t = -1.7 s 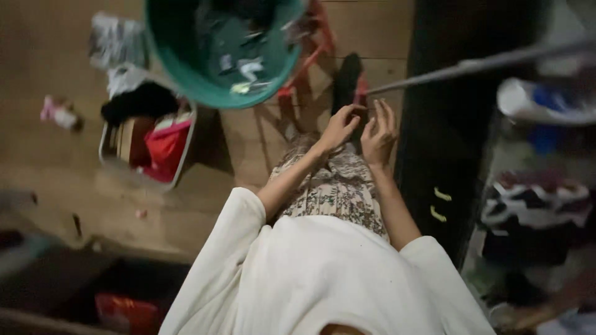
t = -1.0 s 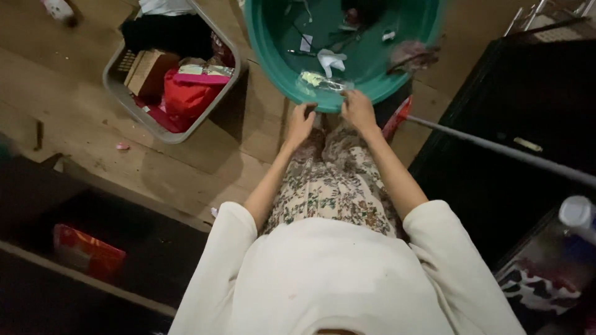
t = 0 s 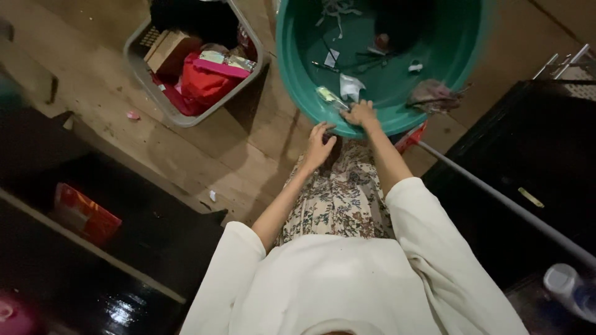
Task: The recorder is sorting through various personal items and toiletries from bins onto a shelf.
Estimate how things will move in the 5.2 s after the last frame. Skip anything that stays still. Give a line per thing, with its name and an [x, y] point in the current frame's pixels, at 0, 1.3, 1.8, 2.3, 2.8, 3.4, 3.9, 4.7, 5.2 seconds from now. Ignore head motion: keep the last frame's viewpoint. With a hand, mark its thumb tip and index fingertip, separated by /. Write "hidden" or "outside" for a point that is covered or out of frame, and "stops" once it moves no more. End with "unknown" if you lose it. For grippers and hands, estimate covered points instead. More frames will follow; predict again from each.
clear plastic packet with pale yellow item: [332, 99] [434, 212] [455, 299] outside outside outside hidden hidden hidden
left hand: [335, 136]/[334, 123] [447, 236]/[457, 215] [439, 311]/[435, 301] [447, 329]/[439, 318] outside outside [489, 303]/[508, 294] [378, 189]/[385, 172] [459, 264]/[475, 258]
right hand: [339, 112]/[350, 106] [433, 236]/[440, 227] [454, 313]/[447, 318] outside outside outside [494, 304]/[517, 310] [383, 190]/[402, 185] [465, 275]/[485, 283]

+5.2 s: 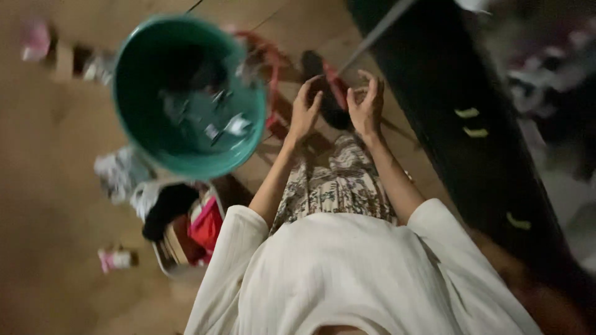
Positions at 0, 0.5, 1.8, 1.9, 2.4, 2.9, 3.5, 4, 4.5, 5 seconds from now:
clear plastic packet with pale yellow item: hidden [502, 27] outside outside [593, 126] stops
left hand: [322, 92]/[321, 76] [447, 84]/[454, 68] [538, 124]/[561, 101] [538, 123]/[562, 101] [482, 120]/[496, 96] [335, 146]/[329, 132] [223, 170]/[210, 160] [210, 169]/[208, 168] [203, 155]/[202, 153] [212, 136]/[216, 134]
right hand: [351, 87]/[360, 72] [490, 22]/[491, 23] [577, 115]/[590, 114] [579, 114]/[595, 114] [502, 115]/[511, 106] [341, 134]/[339, 125] [223, 155]/[215, 148] [233, 142]/[230, 139] [223, 142]/[216, 140] [211, 133]/[213, 132]

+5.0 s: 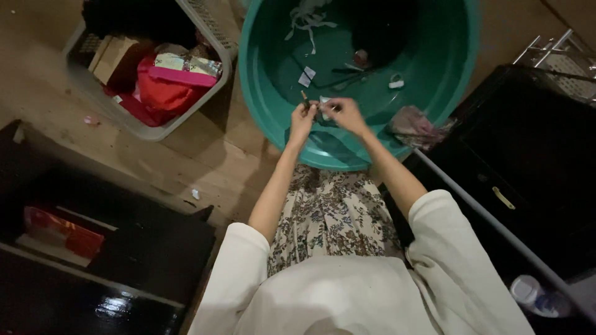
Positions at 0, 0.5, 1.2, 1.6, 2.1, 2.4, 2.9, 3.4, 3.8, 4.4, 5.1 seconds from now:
thin black cosmetic pencil with gold tip: [305, 101] [314, 95] [312, 94] [309, 114] [409, 230] [451, 300] outside outside outside outside outside
small white and black gadget: [396, 83] hidden hidden [364, 122] [395, 241] [435, 304] outside outside [409, 327] outside outside
small red gadget: [360, 58] [360, 58] [355, 57] [355, 106] [397, 209] [429, 279] outside outside [413, 321] hidden hidden
left hand: [316, 102]/[319, 100] [323, 103]/[323, 102] [320, 101]/[322, 102] [325, 121]/[324, 114] [414, 243]/[412, 226] [439, 302]/[444, 289] outside outside outside outside outside
right hand: [323, 106]/[324, 103] [388, 75]/[400, 60] [360, 51]/[366, 48] [364, 99]/[355, 98] [408, 233]/[411, 224] [430, 302]/[438, 290] outside outside [404, 321]/outside outside outside

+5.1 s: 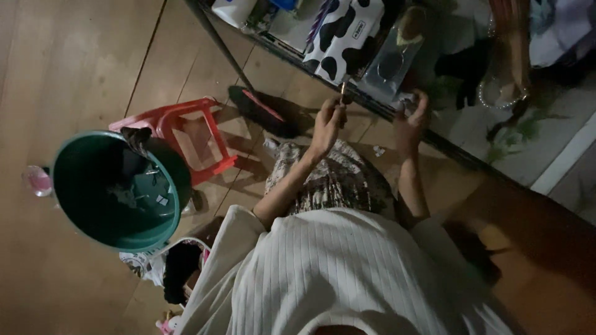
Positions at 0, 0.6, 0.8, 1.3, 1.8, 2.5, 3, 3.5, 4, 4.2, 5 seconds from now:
thin black cosmetic pencil with gold tip: [342, 95] [328, 81] [308, 62] outside hidden hidden hidden hidden hidden hidden hidden
left hand: [341, 105]/[346, 105] [327, 93]/[329, 82] [307, 71]/[308, 60] outside [254, 2]/outside [200, 148]/[191, 145] [158, 227]/[151, 226] [140, 247]/[134, 248] [157, 220]/[149, 221] [163, 215]/[157, 217] [150, 221]/[150, 224]
right hand: [397, 103]/[409, 89] [356, 87]/[363, 73] [304, 40]/[305, 39] outside outside [215, 131]/[212, 128] [175, 207]/[173, 205] [151, 224]/[148, 221] [156, 192]/[154, 190] [163, 178]/[163, 176] [136, 165]/[130, 166]

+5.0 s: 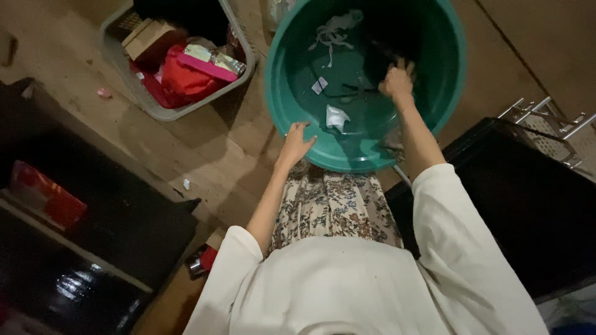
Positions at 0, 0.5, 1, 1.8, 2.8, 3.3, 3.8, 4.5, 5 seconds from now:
dark maroon pouch: [386, 54] [336, 71] stops
small white roll: hidden [390, 37] [390, 37] [380, 65] [379, 282] outside outside hidden hidden
left hand: [316, 137]/[308, 121] [317, 133]/[310, 120] [313, 134]/[305, 124] [319, 126]/[313, 116] [365, 272]/[380, 271] [400, 334]/outside outside outside [375, 300]/[389, 293]
right hand: [384, 84]/[385, 68] [349, 105]/[348, 80] [386, 64]/[391, 43] [375, 68]/[388, 52] [373, 274]/[381, 269] [422, 326]/[423, 325] [448, 334]/outside outside [390, 297]/[394, 295]

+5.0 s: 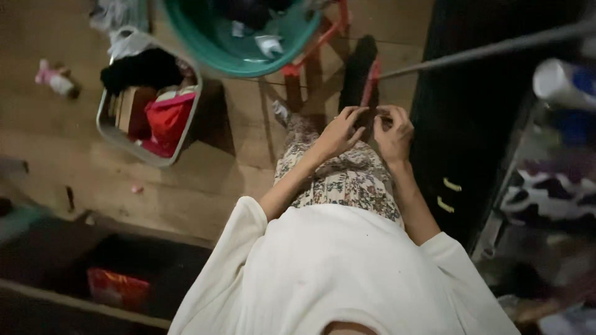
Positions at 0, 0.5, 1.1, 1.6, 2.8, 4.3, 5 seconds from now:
crumpled white paper: [269, 45] [269, 45] [269, 45] [268, 51] [230, 47] [229, 70] [232, 68]
left hand: [364, 130]/[367, 105] [252, 98]/[246, 76] [238, 100]/[234, 89] [214, 92]/[210, 88] [209, 45]/[211, 43] [214, 70]/[214, 67] [216, 66]/[217, 65]
right hand: [377, 113]/[380, 107] [267, 82]/[269, 75] [255, 65]/[257, 60] [266, 63]/[266, 57] [259, 33]/[263, 34] [246, 42]/[248, 37] [257, 52]/[254, 42]

